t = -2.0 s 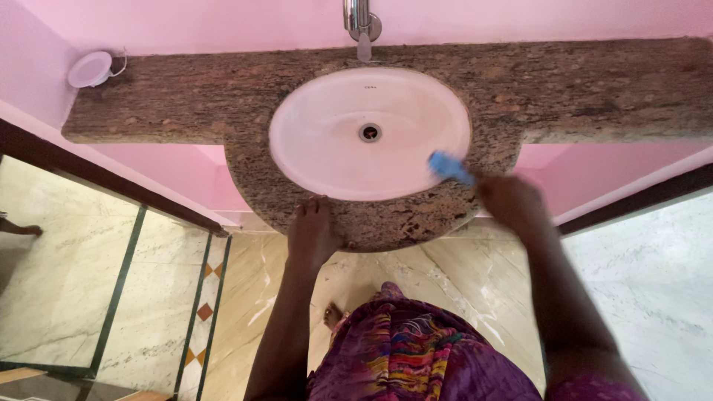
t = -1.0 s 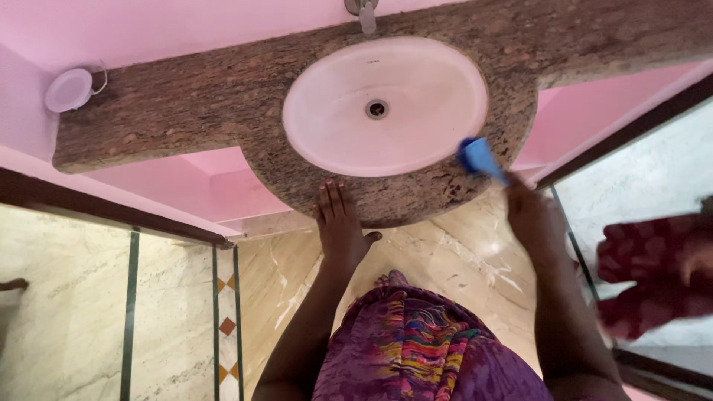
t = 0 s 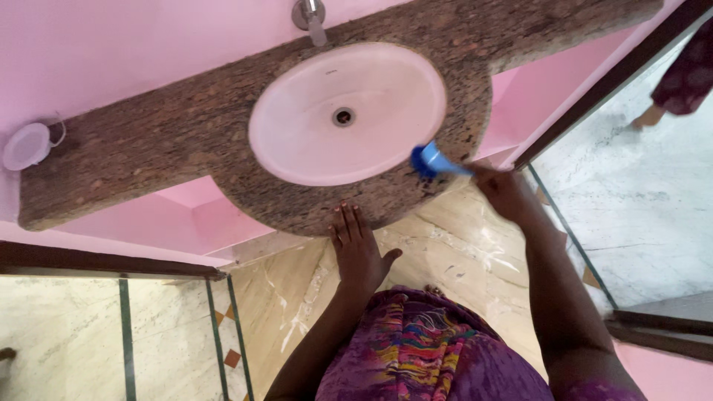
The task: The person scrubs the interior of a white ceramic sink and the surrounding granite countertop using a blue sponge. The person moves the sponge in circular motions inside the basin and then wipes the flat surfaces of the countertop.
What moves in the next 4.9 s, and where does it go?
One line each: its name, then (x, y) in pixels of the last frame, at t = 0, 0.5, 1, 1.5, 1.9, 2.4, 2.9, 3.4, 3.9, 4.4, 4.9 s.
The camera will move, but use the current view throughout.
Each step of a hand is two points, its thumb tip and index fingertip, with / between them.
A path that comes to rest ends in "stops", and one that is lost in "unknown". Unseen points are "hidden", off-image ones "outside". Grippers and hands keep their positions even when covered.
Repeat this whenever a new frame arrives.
blue scrub brush: (433, 162) (478, 121) (449, 151) (413, 193) (442, 164) (390, 187) (276, 177) (262, 81) (253, 85) (333, 45) (366, 75)
left hand: (402, 251)/(354, 206) (424, 222)/(361, 197) (420, 212)/(361, 195) (440, 224)/(384, 205) (391, 230)/(324, 211) (356, 244)/(312, 217) (338, 238)/(321, 220) (344, 244)/(314, 222) (306, 217)/(262, 193) (306, 208)/(270, 197) (310, 211)/(274, 195)
right hand: (471, 183)/(464, 167) (510, 137)/(504, 129) (495, 151)/(482, 143) (461, 209)/(450, 194) (474, 188)/(467, 177) (423, 193)/(405, 175) (304, 183)/(294, 170) (284, 112)/(278, 96) (289, 112)/(276, 93) (369, 67)/(344, 46) (384, 69)/(380, 65)

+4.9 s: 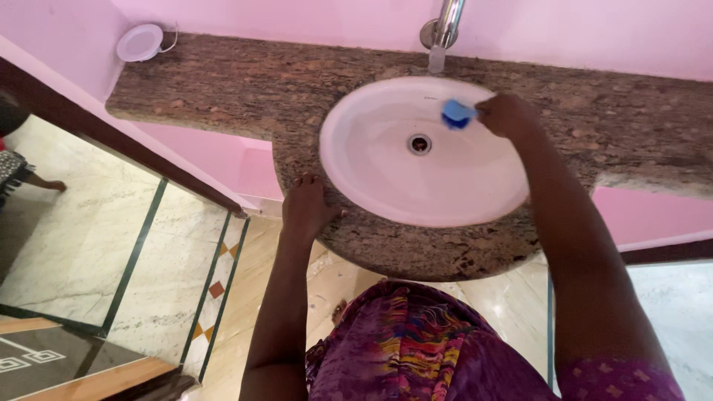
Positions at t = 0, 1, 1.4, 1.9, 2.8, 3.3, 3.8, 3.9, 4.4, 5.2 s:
blue scrub brush: (458, 113) (483, 96) (447, 210) (464, 130) (416, 192) (455, 133) (404, 190) (460, 183) (460, 219) (424, 226)
left hand: (344, 216)/(320, 185) (352, 228)/(326, 180) (382, 266)/(365, 231) (377, 255)/(361, 230) (377, 256)/(360, 226) (363, 256)/(348, 217) (352, 254)/(330, 211) (350, 255)/(328, 207) (376, 283)/(359, 219) (400, 287)/(385, 233)
right hand: (478, 116)/(476, 110) (497, 126)/(494, 107) (473, 220)/(465, 209) (491, 148)/(482, 139) (433, 192)/(426, 188) (472, 144)/(469, 136) (432, 198)/(427, 192) (464, 195)/(461, 194) (476, 255)/(480, 234) (438, 273)/(447, 249)

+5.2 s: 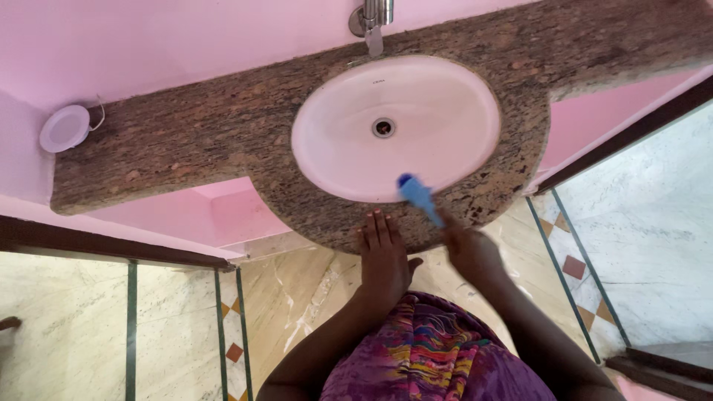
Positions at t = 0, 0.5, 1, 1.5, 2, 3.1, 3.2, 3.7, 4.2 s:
blue scrub brush: (418, 195) (458, 177) (493, 144) (513, 115) (497, 93) (440, 93) (458, 125) (427, 130) (427, 147)
left hand: (420, 259)/(386, 216) (424, 240)/(387, 214) (430, 240)/(385, 212) (436, 238)/(386, 208) (440, 239)/(386, 209) (396, 239)/(350, 206) stops
right hand: (449, 232)/(447, 207) (482, 208)/(479, 184) (515, 173)/(512, 157) (541, 138)/(532, 121) (528, 93)/(511, 87) (477, 102)/(453, 92) (480, 130)/(464, 122) (446, 131)/(435, 125) (446, 159)/(442, 153)

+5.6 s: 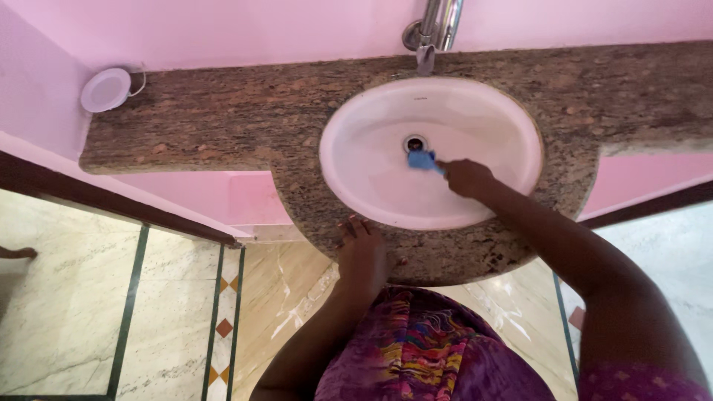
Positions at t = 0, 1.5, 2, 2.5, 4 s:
blue scrub brush: (423, 160) (437, 132) (403, 132) (438, 121) (365, 133)
left hand: (403, 261)/(362, 218) (381, 222)/(350, 159) (372, 225)/(354, 151) (371, 226)/(355, 154) (387, 247)/(369, 207)
right hand: (444, 176)/(434, 163) (453, 144)/(452, 139) (413, 148)/(404, 133) (457, 128)/(440, 121) (378, 143)/(378, 140)

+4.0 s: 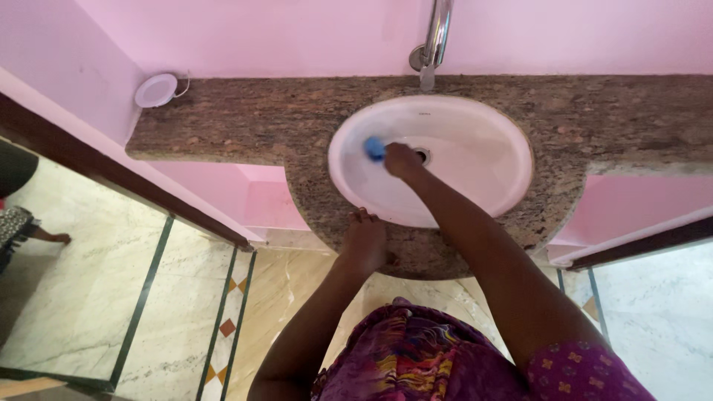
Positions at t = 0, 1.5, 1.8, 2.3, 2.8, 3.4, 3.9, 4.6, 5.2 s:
blue scrub brush: (375, 148) (468, 199) (446, 160) (430, 147) (460, 156) (461, 206) (503, 204) (446, 225) (445, 215)
left hand: (386, 252)/(372, 213) (426, 262)/(384, 203) (436, 268)/(410, 208) (426, 263)/(411, 209) (414, 265)/(374, 212) (452, 295)/(406, 232) (450, 287)/(410, 230) (441, 284)/(393, 233) (436, 275)/(396, 223)
right hand: (387, 158)/(387, 155) (491, 186)/(477, 185) (467, 164)/(458, 160) (446, 148)/(446, 150) (470, 165)/(470, 164) (482, 219)/(475, 207) (523, 226)/(518, 214) (477, 256)/(471, 234) (467, 232)/(466, 226)

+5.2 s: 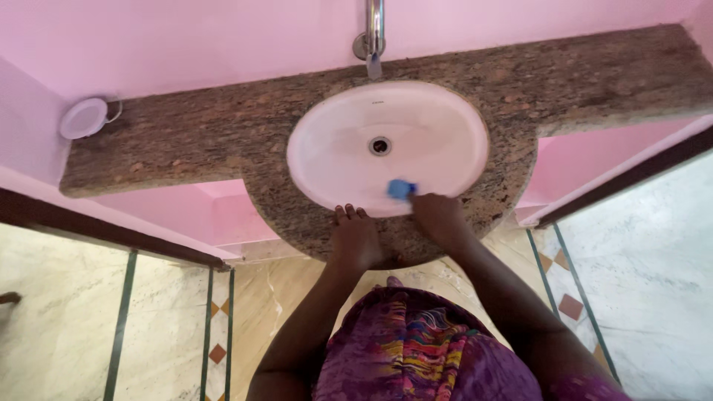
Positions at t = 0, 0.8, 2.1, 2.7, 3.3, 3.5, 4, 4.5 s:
blue scrub brush: (402, 190) (380, 183) (461, 150) (466, 110) (452, 136) (403, 100) (422, 180) (427, 144)
left hand: (400, 250)/(355, 206) (395, 273)/(351, 206) (393, 270)/(348, 205) (399, 267)/(350, 212) (403, 266)/(354, 211) (403, 267)/(355, 212) (398, 268)/(352, 212) (386, 255)/(343, 207)
right hand: (425, 203)/(424, 198) (403, 185)/(392, 176) (486, 175)/(482, 163) (496, 124)/(480, 113) (472, 131)/(466, 131) (434, 110)/(421, 105) (450, 170)/(438, 166) (441, 146)/(436, 143)

